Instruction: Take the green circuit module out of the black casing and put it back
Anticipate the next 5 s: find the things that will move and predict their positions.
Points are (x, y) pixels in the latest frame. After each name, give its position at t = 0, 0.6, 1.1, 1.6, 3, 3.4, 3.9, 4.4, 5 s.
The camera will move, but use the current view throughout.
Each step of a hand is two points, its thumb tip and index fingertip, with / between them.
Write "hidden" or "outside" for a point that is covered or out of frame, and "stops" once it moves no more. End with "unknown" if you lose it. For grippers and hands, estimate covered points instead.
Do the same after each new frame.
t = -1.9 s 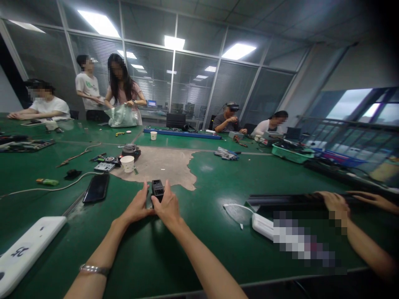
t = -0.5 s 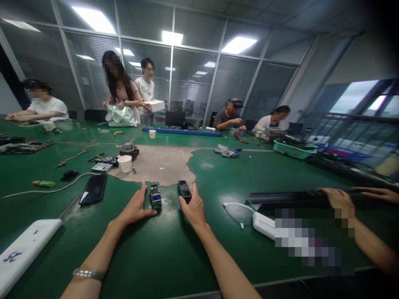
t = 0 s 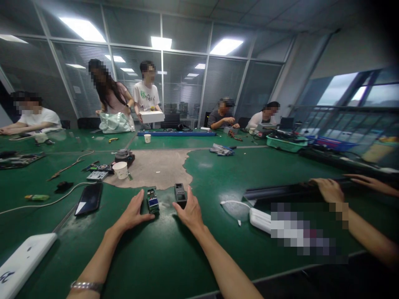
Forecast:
black plastic casing: (180, 194) (167, 190) (152, 194) (151, 198) (181, 194) (166, 188) (150, 195) (151, 197) (182, 194)
left hand: (152, 214)/(145, 189) (152, 215)/(150, 193) (150, 215)/(145, 189) (143, 211)/(140, 186) (151, 213)/(141, 186) (151, 213)/(140, 186) (149, 215)/(139, 186) stops
right hand: (177, 203)/(189, 186) (165, 196)/(174, 181) (149, 203)/(161, 185) (149, 209)/(159, 189) (180, 202)/(191, 187) (165, 194)/(176, 180) (148, 204)/(159, 186) (148, 205)/(159, 188) (181, 200)/(191, 186)

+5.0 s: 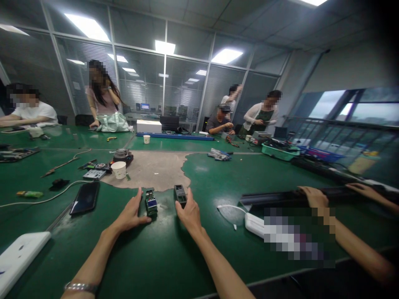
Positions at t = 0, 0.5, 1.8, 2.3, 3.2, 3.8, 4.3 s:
black plastic casing: (180, 196) (181, 197) (150, 199) (150, 197) (182, 195) (166, 193) (150, 196)
right hand: (180, 202)/(190, 188) (180, 205)/(190, 191) (148, 211)/(160, 190) (149, 206)/(161, 188) (181, 204)/(192, 189) (166, 199)/(178, 183) (148, 206)/(161, 186)

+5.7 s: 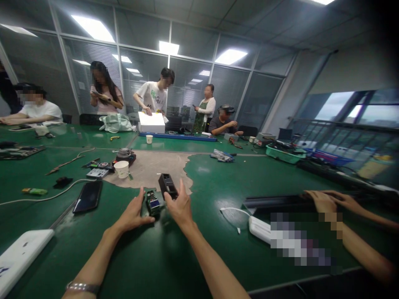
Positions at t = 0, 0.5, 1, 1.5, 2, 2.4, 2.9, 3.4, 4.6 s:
black plastic casing: (168, 186) (184, 195) (184, 198) (155, 195) (151, 199) (151, 199) (175, 188) (186, 198) (151, 195)
right hand: (168, 194)/(181, 178) (184, 201)/(196, 188) (183, 204)/(194, 190) (153, 202)/(166, 185) (149, 210)/(159, 191) (148, 209)/(159, 190) (173, 194)/(184, 180) (184, 205)/(196, 191) (149, 204)/(161, 185)

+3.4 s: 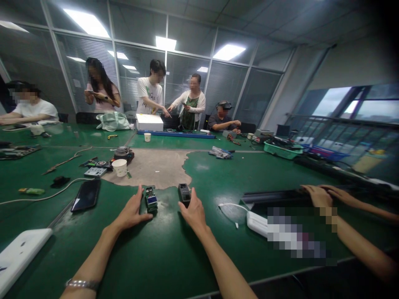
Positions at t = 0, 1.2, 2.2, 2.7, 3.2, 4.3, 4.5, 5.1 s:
black plastic casing: (185, 194) (149, 192) (168, 185) (185, 194) (185, 194) (149, 196) (150, 195) (176, 188)
right hand: (182, 202)/(194, 188) (147, 201)/(159, 183) (168, 190)/(180, 176) (185, 202)/(196, 189) (185, 199)/(194, 187) (147, 207)/(158, 187) (147, 205)/(160, 186) (175, 192)/(187, 179)

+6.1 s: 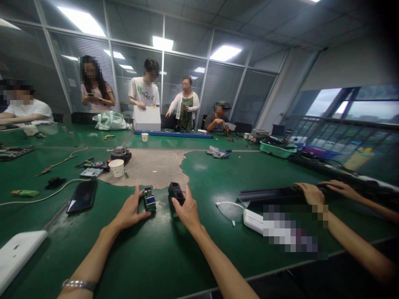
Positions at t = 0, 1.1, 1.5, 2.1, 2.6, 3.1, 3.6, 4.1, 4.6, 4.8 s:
black plastic casing: (176, 194) (148, 197) (150, 196) (154, 191) (182, 194) (180, 195) (182, 194) (154, 192) (150, 192) (149, 197)
left hand: (149, 212)/(138, 184) (146, 211)/(135, 185) (141, 201)/(134, 184) (144, 196)/(134, 184) (145, 197)/(135, 184) (145, 199)/(135, 184) (150, 211)/(138, 184) (149, 211)/(139, 184) (141, 199)/(134, 184) (141, 195)/(133, 183)
right hand: (175, 199)/(186, 184) (145, 208)/(156, 188) (145, 205)/(156, 186) (151, 198)/(165, 181) (180, 198)/(191, 184) (178, 203)/(189, 188) (180, 202)/(189, 188) (152, 200)/(165, 183) (146, 202)/(159, 184) (146, 208)/(159, 188)

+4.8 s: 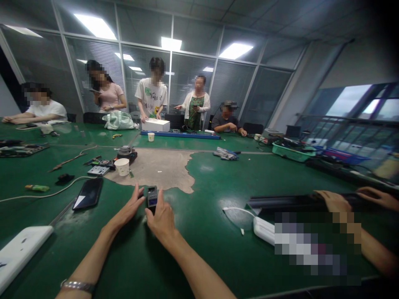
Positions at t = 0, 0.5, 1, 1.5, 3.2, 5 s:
black plastic casing: (152, 198) (153, 197) (179, 188) (186, 198) (153, 194) (151, 198)
right hand: (148, 210)/(162, 189) (149, 209)/(161, 190) (177, 193)/(189, 181) (182, 206)/(195, 192) (150, 206)/(164, 187) (147, 209)/(159, 190)

